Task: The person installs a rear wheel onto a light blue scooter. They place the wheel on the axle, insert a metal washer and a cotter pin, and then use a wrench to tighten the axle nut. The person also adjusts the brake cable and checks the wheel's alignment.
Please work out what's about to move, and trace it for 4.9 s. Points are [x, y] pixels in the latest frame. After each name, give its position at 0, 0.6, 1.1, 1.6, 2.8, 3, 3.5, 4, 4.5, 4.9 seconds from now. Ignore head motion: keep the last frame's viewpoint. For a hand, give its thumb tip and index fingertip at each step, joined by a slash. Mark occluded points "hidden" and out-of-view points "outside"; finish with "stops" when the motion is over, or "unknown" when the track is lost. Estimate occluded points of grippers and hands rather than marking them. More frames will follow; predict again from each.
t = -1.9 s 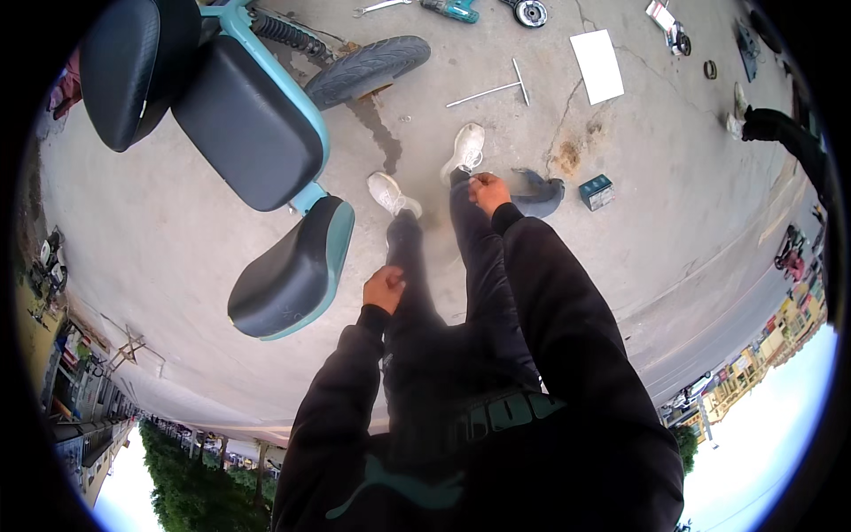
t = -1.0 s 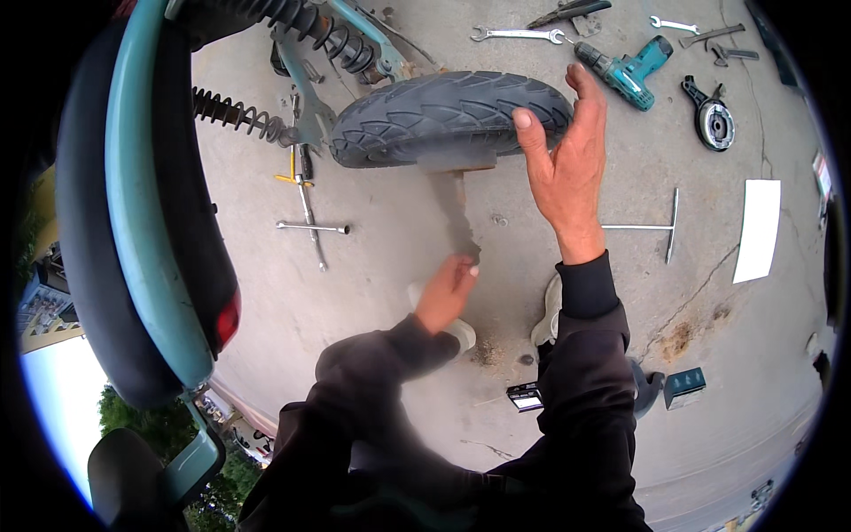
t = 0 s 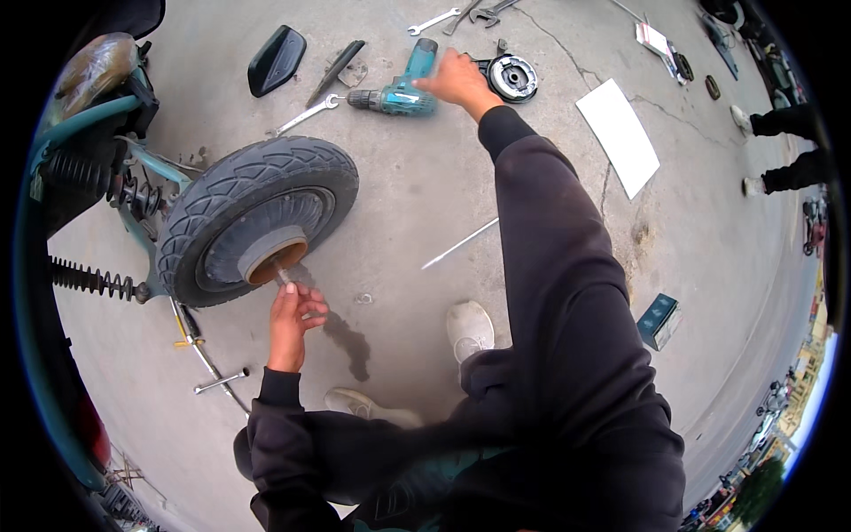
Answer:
scooter wheel with black tire and hub motor: [259, 221] [260, 220] [259, 231] [267, 222] [296, 188] [291, 185] [290, 192] [296, 183] [290, 186] [283, 196]
round drum brake assembly: [512, 77] [517, 87] [485, 172] [459, 197] [475, 189] stops
left hand: [296, 281]/[310, 292] [319, 305]/[336, 312] [305, 317]/[282, 299] [214, 251]/[174, 242] [253, 140]/[217, 122] [248, 134]/[208, 118] [250, 146]/[210, 130] [235, 144]/[208, 130] [244, 140]/[211, 124] [243, 145]/[208, 126]
right hand: [414, 86]/[450, 57] [503, 98]/[539, 76] [503, 195]/[484, 135] [462, 218]/[456, 174] [374, 235]/[356, 190] [374, 238]/[350, 189] [376, 238]/[353, 193] [379, 240]/[352, 191] [353, 237]/[343, 181] [356, 244]/[345, 192]

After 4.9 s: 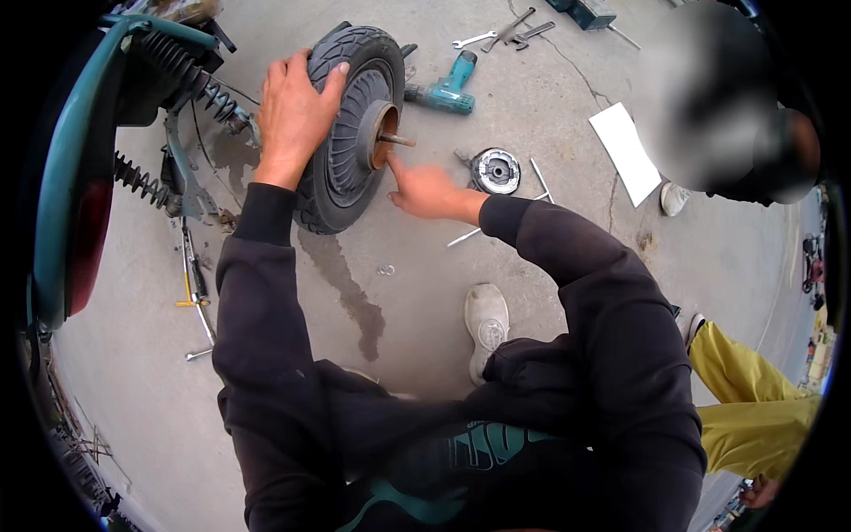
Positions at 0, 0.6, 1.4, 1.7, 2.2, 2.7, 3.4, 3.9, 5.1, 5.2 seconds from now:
scooter wheel with black tire and hub motor: [350, 129] [365, 122] [359, 131] [362, 129] [358, 130] [332, 177] [329, 156] [333, 143] [340, 157] [334, 157]
round drum brake assembly: [496, 170] [496, 170] [496, 170] [496, 170] [508, 179] [492, 177] [449, 180] [441, 194] [404, 186] [401, 170]
left hand: [340, 67]/[304, 52] [341, 63]/[314, 47] [351, 63]/[312, 45] [343, 79]/[320, 44] [331, 108]/[306, 64] [297, 128]/[274, 84] [295, 119]/[268, 81] [391, 160]/[393, 173] [319, 83]/[301, 62] [308, 87]/[286, 63]
right hand: [395, 201]/[391, 153] [404, 201]/[394, 154] [405, 187]/[399, 155] [482, 239]/[472, 222] [510, 165]/[522, 159] [498, 208]/[468, 160] [441, 147]/[433, 162] [496, 192]/[464, 165] [421, 176]/[408, 154] [420, 166]/[402, 145]

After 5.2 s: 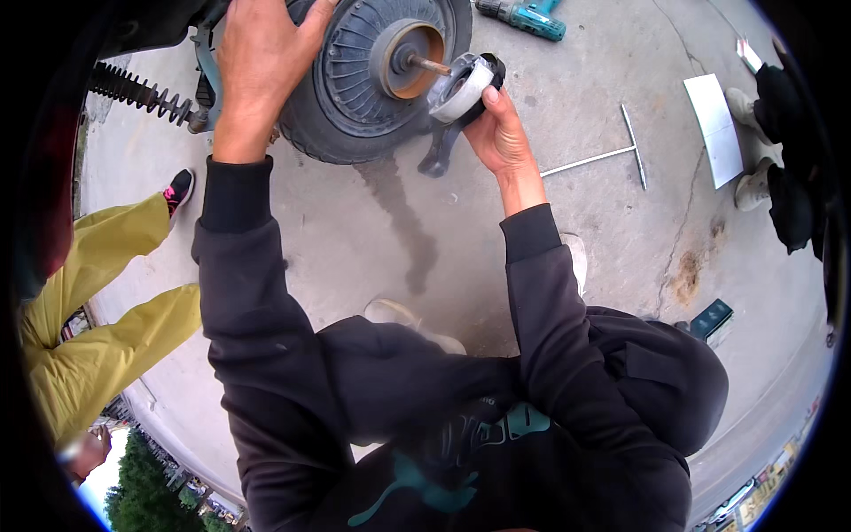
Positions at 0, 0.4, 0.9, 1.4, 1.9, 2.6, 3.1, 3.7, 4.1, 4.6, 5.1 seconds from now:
scooter wheel with black tire and hub motor: [378, 69] [377, 70] [400, 62] [402, 61] [399, 62] [389, 65] [388, 67] [380, 67] [372, 91] [372, 122] [370, 108]
round drum brake assembly: [465, 90] [464, 78] [460, 79] [461, 68] [441, 71] [435, 68] [432, 69] [425, 66] [423, 91] stops
left hand: outside [326, 13]/outside [385, 9]/outside [371, 4]/outside [372, 11]/outside [364, 2]/outside [359, 0]/outside [343, 6]/outside [328, 5]/outside [343, 45]/[308, 5] [319, 55]/[280, 22]
right hand: [490, 88]/[468, 62] [495, 84]/[469, 51] [432, 86]/[492, 50] [434, 61]/[465, 50] [408, 91]/[475, 34] [391, 132]/[464, 74] [399, 126]/[454, 83] [405, 126]/[463, 75] [443, 112]/[498, 75] [442, 204]/[449, 187] [444, 202]/[444, 195]

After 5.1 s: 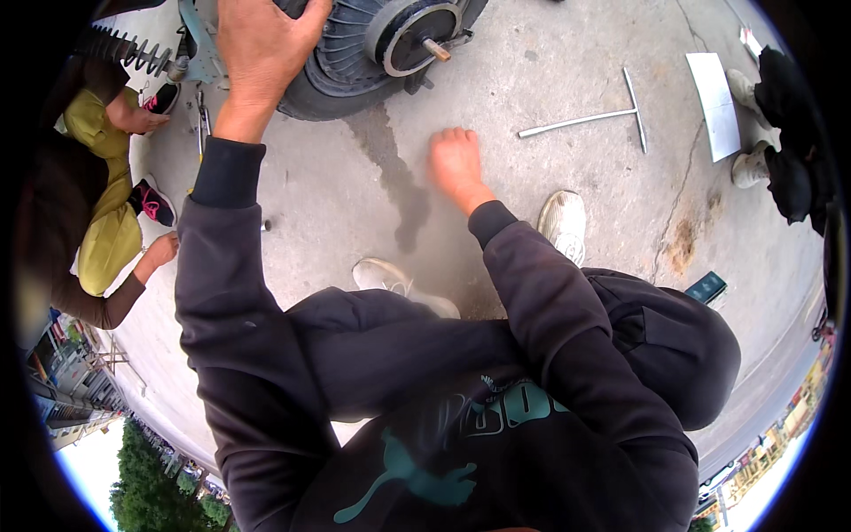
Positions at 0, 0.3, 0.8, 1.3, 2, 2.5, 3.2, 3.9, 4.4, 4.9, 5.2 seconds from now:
scooter wheel with black tire and hub motor: [370, 43] [378, 37] [380, 31] [380, 31] [385, 30] [375, 47] [383, 29] [386, 29] [386, 29] [383, 32] [350, 13]
small metal washer: [439, 150] [475, 72] [455, 47] [452, 44] [433, 40] [436, 35] [436, 35] [436, 35] [436, 35] hidden hidden
metal axle nut: hidden [442, 147] [442, 147] [442, 147] [442, 147] [442, 147] [461, 50] [458, 48] [453, 46] [443, 48] hidden
left hand: outside outside outside outside outside outside outside outside outside outside [255, 63]/[211, 30]
right hand: [437, 155]/[438, 149] [469, 73]/[478, 69] [451, 62]/[475, 27] [455, 58]/[458, 26] [433, 46]/[445, 35] [439, 152]/[445, 142] [450, 61]/[463, 47] [456, 46]/[447, 57] [443, 52]/[453, 57] outside [416, 2]/outside

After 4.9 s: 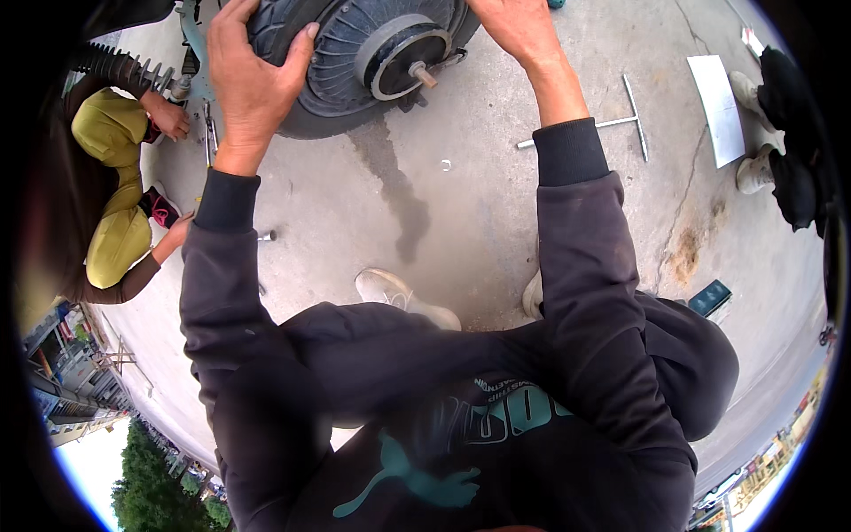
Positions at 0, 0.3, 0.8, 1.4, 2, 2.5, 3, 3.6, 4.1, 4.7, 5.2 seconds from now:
scooter wheel with black tire and hub motor: [362, 59] [329, 43] [311, 57] [322, 55] [345, 37] [325, 55] [325, 59] [327, 60] [315, 46] [302, 40] [266, 38]
small shiny metal spacer ring: [445, 165] [445, 165] [445, 165] [445, 165] [445, 165] [440, 182] [348, 135] [349, 125] [326, 129] hidden hidden
left hand: [313, 24]/outside [246, 94]/[201, 66] [203, 121]/[200, 134] [222, 111]/[272, 109] [445, 211]/[424, 218] [446, 186]/[432, 181] [346, 155]/[342, 148] [350, 132]/[342, 139] [321, 137]/[306, 146] [267, 13]/[314, 36] [156, 70]/[219, 43]
right hand: outside [389, 27]/outside [394, 69]/outside [402, 66]/outside [401, 36]/outside [387, 39]/outside [384, 36]/outside [391, 32]/outside [393, 39]/outside [383, 37]/outside [302, 68]/outside

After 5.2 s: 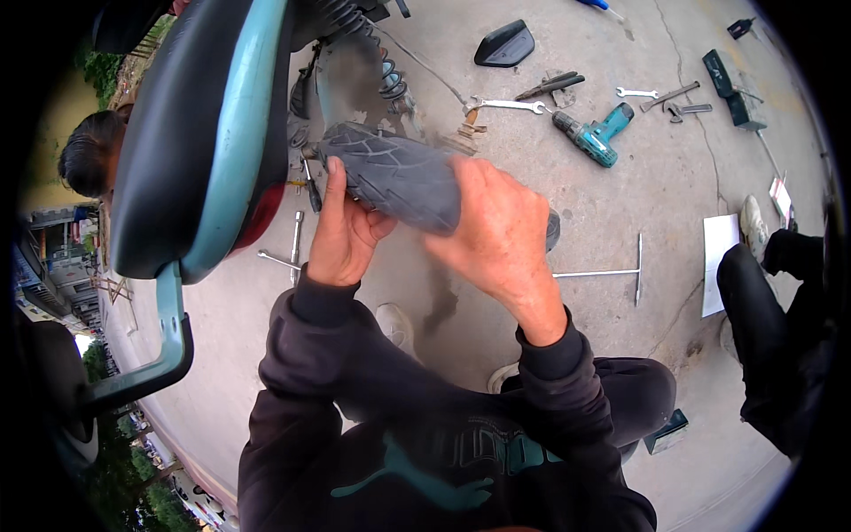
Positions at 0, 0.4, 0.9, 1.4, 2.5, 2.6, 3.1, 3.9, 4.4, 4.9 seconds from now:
scooter wheel with black tire and hub motor: [419, 189] [367, 185] [363, 194] [375, 193] [409, 147] [417, 145] [402, 135] [394, 131] [395, 161] [377, 158]
left hand: [332, 158]/[378, 154] [308, 146]/[338, 148] [340, 161]/[349, 149] [328, 159]/[337, 148] [399, 148]/[373, 134] [405, 148]/[373, 133] [380, 155]/[365, 137] [357, 133]/[357, 125] [340, 107]/[350, 92] [345, 108]/[350, 100]
right hand: [436, 226]/[456, 165] [355, 233]/[395, 192] [414, 177]/[419, 174] [430, 160]/[435, 142] [460, 135]/[454, 134] [460, 139]/[464, 128] [456, 138]/[450, 129] [451, 137]/[440, 130] [435, 134]/[436, 128] [434, 139]/[436, 130]

